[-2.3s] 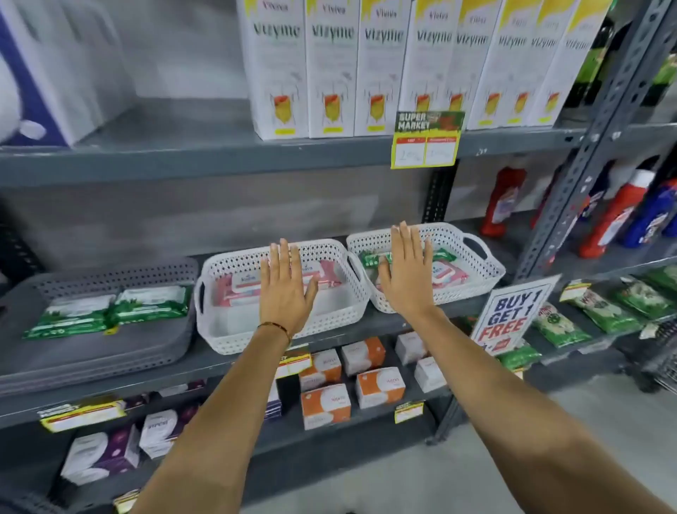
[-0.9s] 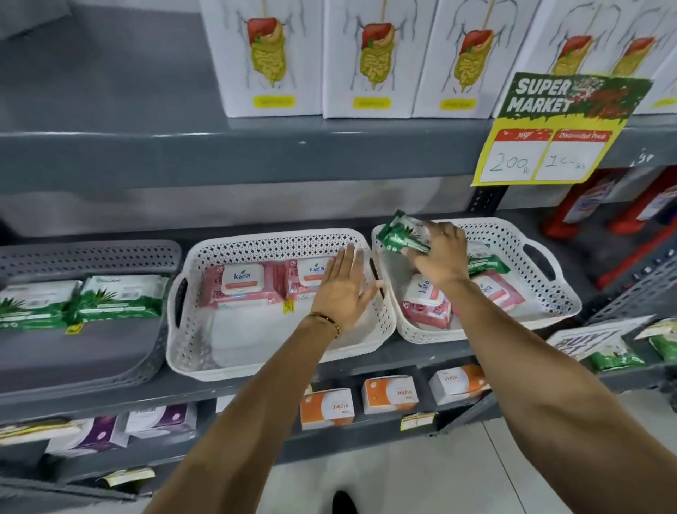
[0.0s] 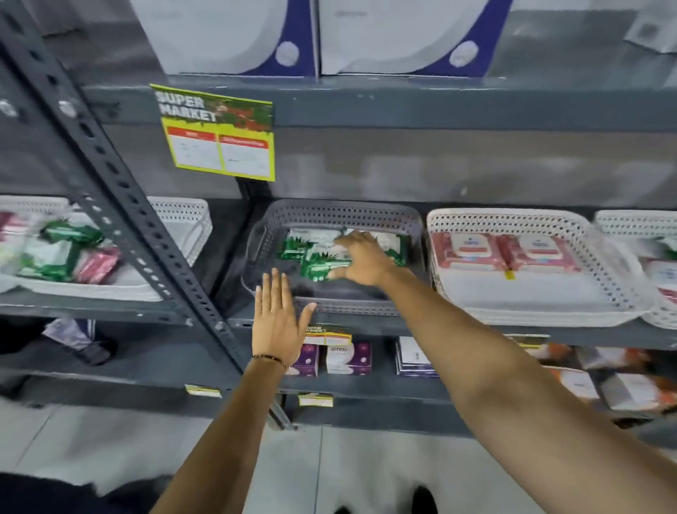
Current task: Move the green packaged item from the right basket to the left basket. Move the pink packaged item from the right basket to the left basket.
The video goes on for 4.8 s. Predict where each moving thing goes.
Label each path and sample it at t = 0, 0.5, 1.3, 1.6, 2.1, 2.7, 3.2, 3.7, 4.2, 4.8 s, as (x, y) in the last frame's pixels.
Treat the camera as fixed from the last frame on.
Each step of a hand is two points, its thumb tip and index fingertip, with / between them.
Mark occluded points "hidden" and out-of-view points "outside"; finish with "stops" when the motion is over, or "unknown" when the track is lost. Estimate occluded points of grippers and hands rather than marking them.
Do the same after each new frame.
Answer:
green wipes pack: (325, 263) (313, 278) stops
green wipes pack: (669, 247) (669, 247) (658, 255) (651, 255) (675, 248) (574, 211) (378, 264) (381, 279) stops
left hand: (313, 301)/(281, 274) (415, 293)/(383, 262) outside/(659, 265) outside/(657, 275) outside/(661, 273) (520, 330)/(489, 288) (367, 318)/(338, 283) (511, 327)/(478, 285) (633, 313)/(585, 281) (621, 313)/(581, 292)
right hand: (327, 276)/(336, 239) (441, 206)/(443, 196) outside outside outside (604, 237)/(596, 196) (389, 272)/(374, 250) (563, 249)/(561, 230) outside/(667, 260) outside/(626, 264)

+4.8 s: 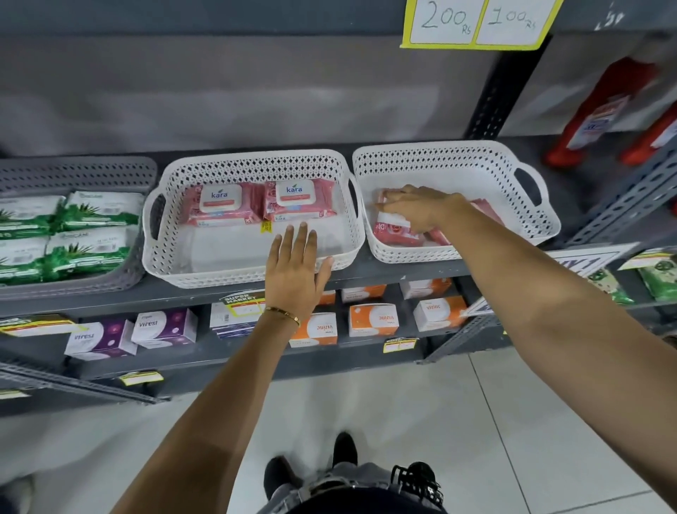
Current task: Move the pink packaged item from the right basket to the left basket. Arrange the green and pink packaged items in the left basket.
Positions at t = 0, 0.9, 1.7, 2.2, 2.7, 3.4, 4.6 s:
pink Kara wipes pack: (397, 221) (233, 237) (216, 241) stops
pink Kara wipes pack: (476, 217) (476, 217) (476, 217) (456, 223) (344, 197) (293, 236) (294, 234)
left hand: (329, 258)/(308, 239) (193, 281)/(167, 248) (393, 252)/(358, 223) (394, 252)/(358, 223) (307, 265)/(279, 234) (231, 215)/(211, 189) (247, 206)/(238, 185)
right hand: (421, 221)/(372, 203) (222, 263)/(216, 211) (471, 234)/(460, 192) (470, 238)/(452, 202) (340, 220)/(346, 169) (292, 195)/(307, 177) (277, 206)/(292, 184)

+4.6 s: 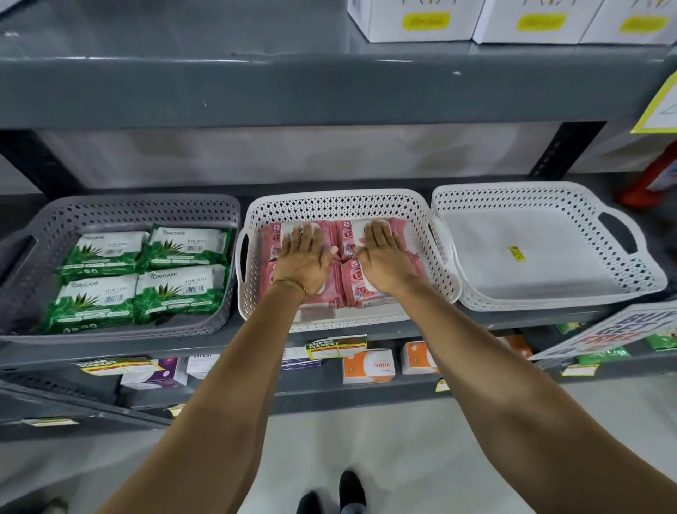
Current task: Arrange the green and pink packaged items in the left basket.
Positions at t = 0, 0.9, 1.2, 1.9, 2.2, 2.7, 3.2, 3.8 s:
left hand: (331, 247)/(318, 223) (202, 233)/(179, 205) (125, 255)/(104, 226) (117, 263)/(109, 234) (117, 264)/(113, 236) (115, 261)/(110, 233) (128, 259)/(121, 233) (79, 255)/(62, 220)
right hand: (359, 246)/(371, 223) (249, 218)/(262, 188) (159, 250)/(180, 219) (150, 259)/(181, 234) (149, 259)/(180, 231) (153, 264)/(176, 237) (151, 261)/(173, 235) (114, 258)/(144, 223)

